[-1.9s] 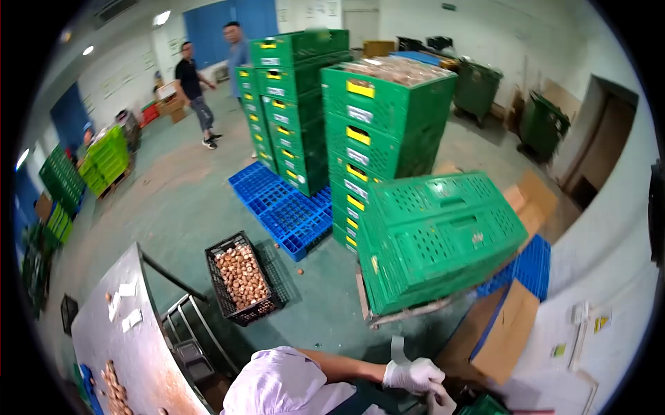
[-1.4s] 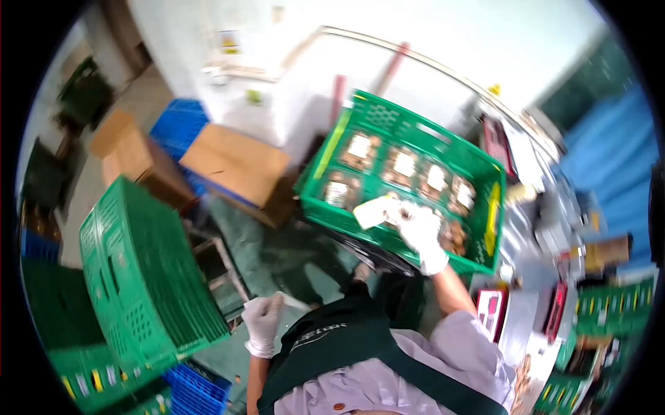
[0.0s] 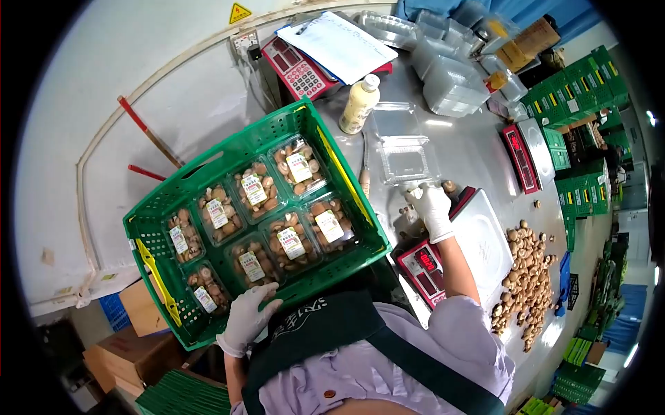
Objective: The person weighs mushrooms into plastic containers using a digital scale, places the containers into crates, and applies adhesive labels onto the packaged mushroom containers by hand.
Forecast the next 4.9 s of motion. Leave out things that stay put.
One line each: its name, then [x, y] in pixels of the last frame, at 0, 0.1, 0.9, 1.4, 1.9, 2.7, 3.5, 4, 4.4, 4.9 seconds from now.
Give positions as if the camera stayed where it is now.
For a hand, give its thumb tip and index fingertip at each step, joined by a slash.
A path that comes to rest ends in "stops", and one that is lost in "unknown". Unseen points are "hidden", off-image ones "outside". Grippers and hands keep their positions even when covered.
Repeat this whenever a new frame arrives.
folded stack of small printed stickers: [415, 191] [420, 193] [417, 217] [340, 261] [370, 299] [379, 315] [376, 324] [405, 363] [432, 396] [437, 402]
left hand: [280, 304]/[275, 286] [284, 301]/[281, 282] [290, 286]/[293, 267] [335, 264]/[340, 250] [368, 297]/[375, 290] [377, 314]/[382, 313] [375, 326]/[377, 323] [400, 365]/[400, 362] [429, 401]/[425, 400] [433, 403]/[431, 403]
right hand: [406, 194]/[420, 190] [405, 206]/[416, 201] [410, 224]/[409, 217] [345, 300]/[345, 287] [369, 316]/[383, 299] [371, 329]/[383, 320] [362, 338]/[374, 335] [396, 374]/[399, 367] [417, 399]/[424, 397] [426, 406]/[428, 407]

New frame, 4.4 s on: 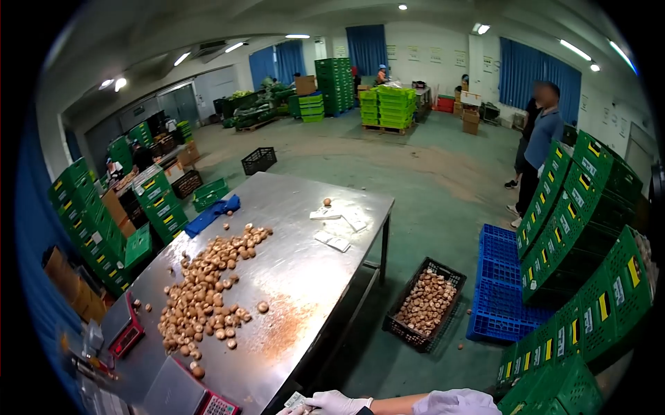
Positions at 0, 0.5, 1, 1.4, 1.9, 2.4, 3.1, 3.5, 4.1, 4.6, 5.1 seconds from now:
folded stack of small printed stickers: [296, 402] [308, 383] [297, 401] [294, 403] [293, 403] [290, 408] [289, 410] [289, 412] outside stops
left hand: [300, 406]/[303, 407] [311, 387]/[314, 388] unknown
right hand: [310, 414]/[305, 405] [319, 393]/[320, 388] [309, 410]/[310, 405] [307, 411]/[308, 407] [307, 411]/[306, 406] [304, 414]/[303, 409] [304, 414]/[303, 411] outside/[293, 412] outside/[285, 412] outside outside

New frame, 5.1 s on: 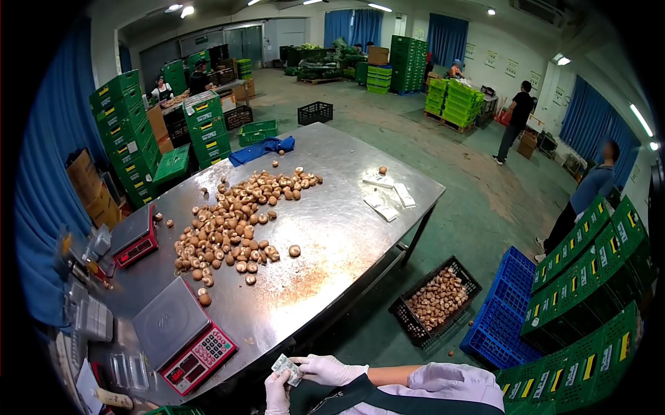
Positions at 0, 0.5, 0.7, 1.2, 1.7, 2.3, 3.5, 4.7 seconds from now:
folded stack of small printed stickers: [287, 369] [285, 369] [284, 369] [283, 369] [283, 370] [283, 370] [282, 373] [269, 377]
left hand: [287, 371]/[290, 365] [285, 370]/[288, 364] [284, 370]/[287, 364] [283, 370]/[286, 365] [282, 371]/[285, 364] [282, 372]/[285, 365] [281, 373]/[284, 368] [268, 377]/[269, 370]

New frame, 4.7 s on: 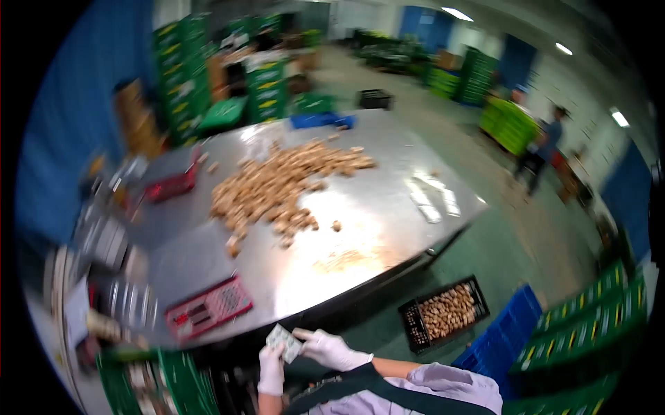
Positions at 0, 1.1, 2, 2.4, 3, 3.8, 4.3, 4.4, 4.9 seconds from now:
folded stack of small printed stickers: [284, 343] outside outside outside outside outside outside outside outside
left hand: [282, 343]/[285, 336] outside outside outside outside outside outside outside outside
right hand: [305, 353]/[301, 350] [137, 374]/[136, 370] [134, 373]/[127, 368] outside outside outside outside outside outside

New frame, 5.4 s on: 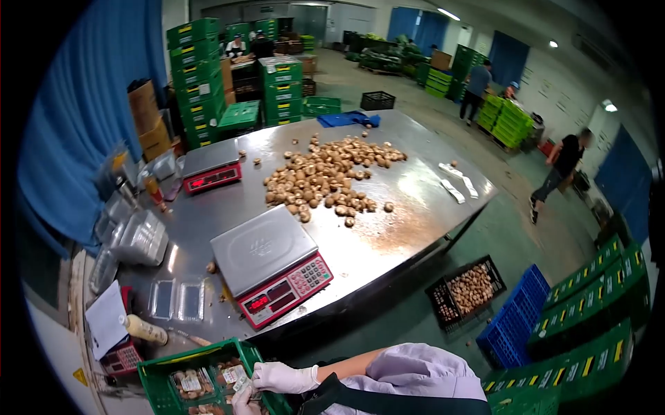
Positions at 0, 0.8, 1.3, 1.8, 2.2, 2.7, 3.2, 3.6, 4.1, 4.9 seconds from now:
folded stack of small printed stickers: [247, 387] [266, 382] [398, 326] [510, 304] [535, 281] [550, 243] [552, 212] [545, 194] [542, 169] [530, 148]
left hand: [248, 388]/[251, 382] [272, 385]/[266, 373] [402, 326]/[402, 325] [513, 304]/[513, 304] [537, 281]/[537, 281] [552, 244]/[551, 245] [554, 212]/[552, 212] [547, 193]/[545, 194] [544, 169]/[543, 170] [531, 148]/[530, 149]
right hand: [258, 389]/[261, 386] [279, 382]/[277, 378] [420, 323]/[420, 303] [529, 309]/[531, 303] [540, 288]/[540, 285] [550, 264]/[548, 265] [553, 221]/[551, 223] [547, 204]/[545, 206] [542, 182]/[541, 183] [529, 155]/[528, 156]

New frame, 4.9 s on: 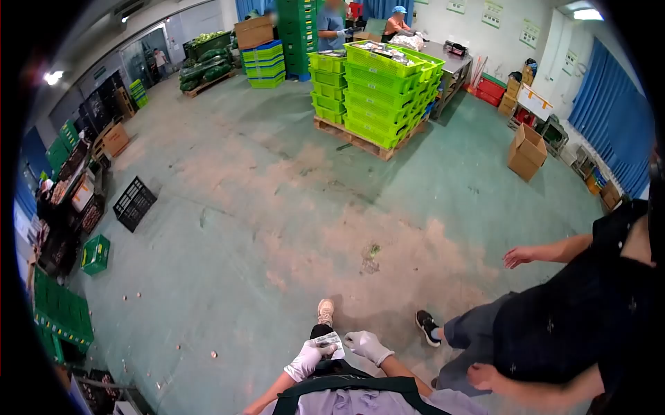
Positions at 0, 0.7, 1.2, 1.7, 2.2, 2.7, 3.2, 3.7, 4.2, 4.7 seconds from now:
folded stack of small printed stickers: [328, 345] [342, 200] [384, 136] [422, 115] [438, 105] [455, 95] [452, 85] [440, 68] [436, 64] [436, 64]
left hand: [335, 346]/[337, 342] [346, 186]/[348, 189] [388, 125]/[389, 128] [424, 102]/[426, 106] [441, 94]/[442, 97] [458, 86]/[458, 88] [454, 75]/[454, 76] [441, 66]/[441, 67] [437, 64]/[436, 64] [436, 64]/[435, 65]
right hand: [346, 343]/[346, 340] [360, 214]/[362, 216] [388, 147]/[388, 152] [420, 127]/[421, 132] [442, 115]/[442, 118] [458, 104]/[459, 106] [453, 93]/[454, 96] [442, 69]/[442, 71] [439, 63]/[439, 65] [439, 65]/[436, 66]

